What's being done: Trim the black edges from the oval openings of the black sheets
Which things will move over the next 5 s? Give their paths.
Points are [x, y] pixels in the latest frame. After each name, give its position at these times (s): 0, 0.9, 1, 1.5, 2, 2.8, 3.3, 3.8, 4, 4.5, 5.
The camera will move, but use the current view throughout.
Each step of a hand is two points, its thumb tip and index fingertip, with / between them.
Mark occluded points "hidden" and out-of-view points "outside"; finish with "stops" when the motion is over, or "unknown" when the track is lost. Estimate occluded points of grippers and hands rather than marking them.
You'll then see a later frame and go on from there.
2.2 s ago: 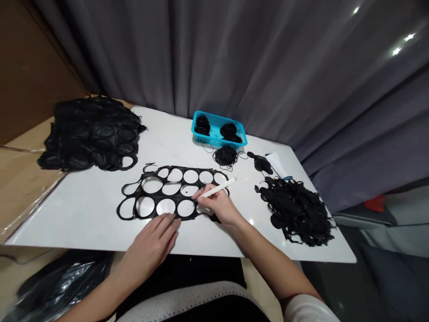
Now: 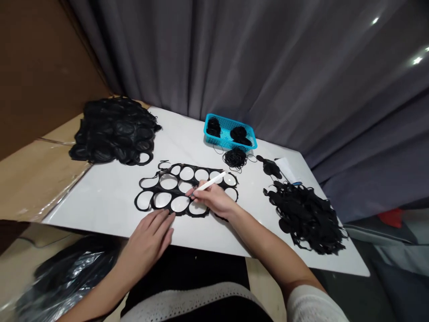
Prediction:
white pen-shaped trimming tool: [209, 183] [195, 201] [212, 166] [183, 187] [181, 203] [183, 200] [183, 166] [174, 196] [171, 202] [171, 203] [186, 173]
black sheet with oval openings: [186, 190] [185, 190] [185, 192] [184, 195] [187, 194] [188, 193] [189, 195] [192, 197] [193, 198] [193, 198] [191, 194]
left hand: [172, 229]/[176, 216] [170, 229]/[178, 218] [170, 230]/[177, 218] [170, 246]/[187, 232] [160, 235]/[166, 219] [158, 233]/[165, 220] [149, 231]/[154, 218] [152, 232]/[159, 217] stops
right hand: [193, 193]/[202, 193] [191, 192]/[189, 196] [204, 170]/[202, 175] [167, 199]/[176, 197] [166, 216]/[173, 216] [175, 191]/[176, 197] [165, 178]/[174, 178] [159, 208]/[164, 210] [159, 212]/[163, 214] [160, 211]/[164, 215] [181, 173]/[181, 179]

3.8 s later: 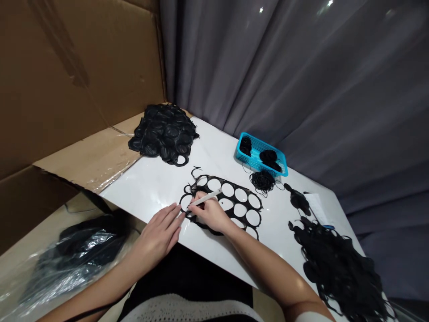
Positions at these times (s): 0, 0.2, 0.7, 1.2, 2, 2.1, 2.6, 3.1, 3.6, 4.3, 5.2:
white pen-shaped trimming tool: [204, 199] [201, 204] [200, 205] [221, 181] [309, 176] [313, 178] [303, 180] [307, 168] [330, 171] [308, 194] [282, 147]
black sheet with oval openings: [220, 205] [220, 206] [220, 206] [219, 202] [225, 199] [225, 199] [225, 199] [225, 199] [225, 199] [225, 199] [223, 195]
bunch of thin black rings: hidden hidden hidden [215, 171] [273, 175] [277, 173] [259, 161] [273, 171] [291, 166] [275, 164] [271, 147]
left hand: [179, 227]/[187, 215] [178, 226]/[187, 214] [178, 226]/[186, 214] [177, 226]/[184, 216] [273, 182]/[272, 161] [278, 180]/[276, 161] [271, 156]/[267, 148] [277, 172]/[275, 160] [276, 127]/[288, 135] [268, 218]/[290, 197] [208, 184]/[220, 179]
right hand: [189, 206]/[193, 209] [188, 210]/[192, 213] [189, 210]/[193, 214] [216, 180]/[215, 185] [289, 177]/[289, 182] [293, 178]/[293, 183] [284, 172]/[283, 176] [290, 166]/[289, 171] [310, 155]/[306, 168] [289, 169]/[300, 182] [268, 146]/[281, 148]

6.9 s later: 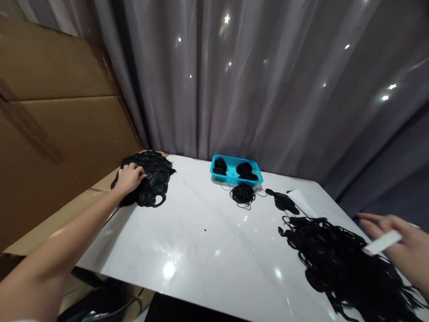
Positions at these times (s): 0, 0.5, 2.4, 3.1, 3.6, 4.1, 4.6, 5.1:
white pen-shaped trimming tool: hidden [224, 216] [262, 213] [261, 215] [257, 212] [257, 210] [253, 217] [267, 201]
black sheet with film-covered ovals: [144, 181] [142, 182] [210, 240] stops
left hand: [151, 178]/[146, 178] [166, 189]/[161, 196] [200, 206]/[191, 207] [233, 245]/[238, 226] [232, 245]/[238, 226] [232, 245]/[238, 227] [232, 245]/[239, 226] [229, 247]/[232, 224]

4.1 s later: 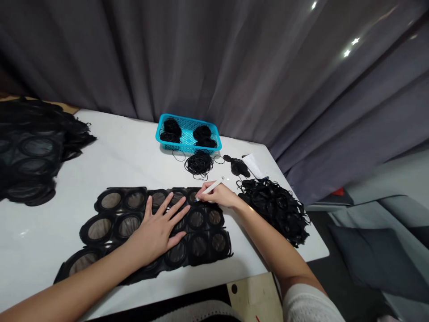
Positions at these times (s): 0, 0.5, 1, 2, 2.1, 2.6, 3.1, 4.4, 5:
white pen-shaped trimming tool: [211, 187] [207, 196] [221, 176] [190, 193] [190, 193] [183, 193] [174, 194] [168, 181] [144, 196]
black sheet with film-covered ovals: [156, 230] [155, 230] [155, 232] [154, 234] [154, 234] [155, 234] [154, 237] [154, 237] [151, 241]
left hand: [183, 229]/[191, 208] [184, 229]/[191, 208] [179, 233]/[183, 208] [171, 239]/[176, 213] [171, 238]/[176, 213] [170, 238]/[175, 213] [153, 239]/[156, 212] [141, 239]/[140, 212] [128, 244]/[132, 219]
right hand: [197, 198]/[199, 198] [194, 203]/[195, 204] [209, 173]/[208, 178] [176, 203]/[182, 205] [176, 203]/[181, 204] [173, 209]/[172, 212] [161, 198]/[164, 202] [156, 180]/[155, 185] [129, 209]/[135, 211]

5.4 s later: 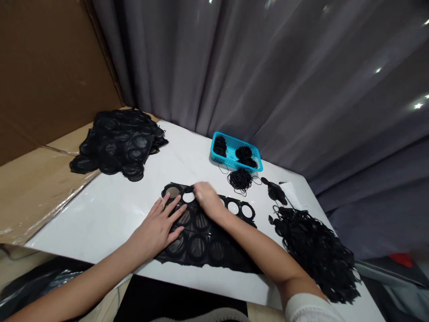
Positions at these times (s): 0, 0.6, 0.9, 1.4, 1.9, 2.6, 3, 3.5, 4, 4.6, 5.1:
white pen-shaped trimming tool: [194, 188] [184, 186] [183, 186] [183, 186] [172, 213] [180, 209] [180, 208] [187, 200] [201, 213] [188, 238] [218, 214]
left hand: [182, 226]/[187, 207] [171, 227]/[173, 208] [171, 227]/[173, 209] [170, 226]/[174, 208] [170, 225]/[174, 209] [157, 249]/[163, 229] [157, 249]/[164, 229] [157, 247]/[164, 232] [176, 250]/[184, 228] [174, 249]/[183, 230] [189, 244]/[200, 230]
right hand: [198, 190]/[196, 194] [171, 194]/[171, 196] [170, 196]/[172, 198] [170, 195]/[171, 197] [172, 196]/[167, 199] [164, 217]/[169, 221] [163, 218]/[169, 222] [178, 197]/[174, 202] [185, 222]/[187, 226] [186, 220]/[181, 225] [203, 223]/[203, 226]

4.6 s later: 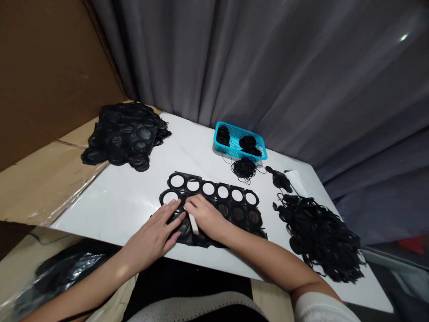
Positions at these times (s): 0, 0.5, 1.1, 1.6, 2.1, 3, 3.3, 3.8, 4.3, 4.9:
white pen-shaped trimming tool: [193, 222] [221, 200] [220, 200] [249, 186] [238, 203] [263, 188] [254, 208] [253, 205] [280, 198] [270, 206]
black sheet with film-covered ovals: [206, 214] [206, 212] [207, 212] [206, 211] [207, 210] [206, 210] [207, 208] [207, 207] [205, 207] [208, 205]
left hand: [180, 232]/[187, 215] [194, 227]/[204, 214] [191, 229]/[204, 216] [194, 227]/[203, 216] [208, 230]/[222, 218] [207, 229]/[221, 218] [225, 227]/[239, 217] [223, 229]/[239, 221] [227, 229]/[242, 220] [239, 230]/[254, 223]
right hand: [190, 206]/[186, 210] [207, 207]/[207, 210] [206, 209]/[211, 212] [235, 183]/[232, 186] [224, 209]/[227, 213] [249, 188]/[243, 191] [242, 210]/[238, 209] [240, 211]/[242, 215] [267, 192]/[262, 194] [257, 211]/[258, 215]

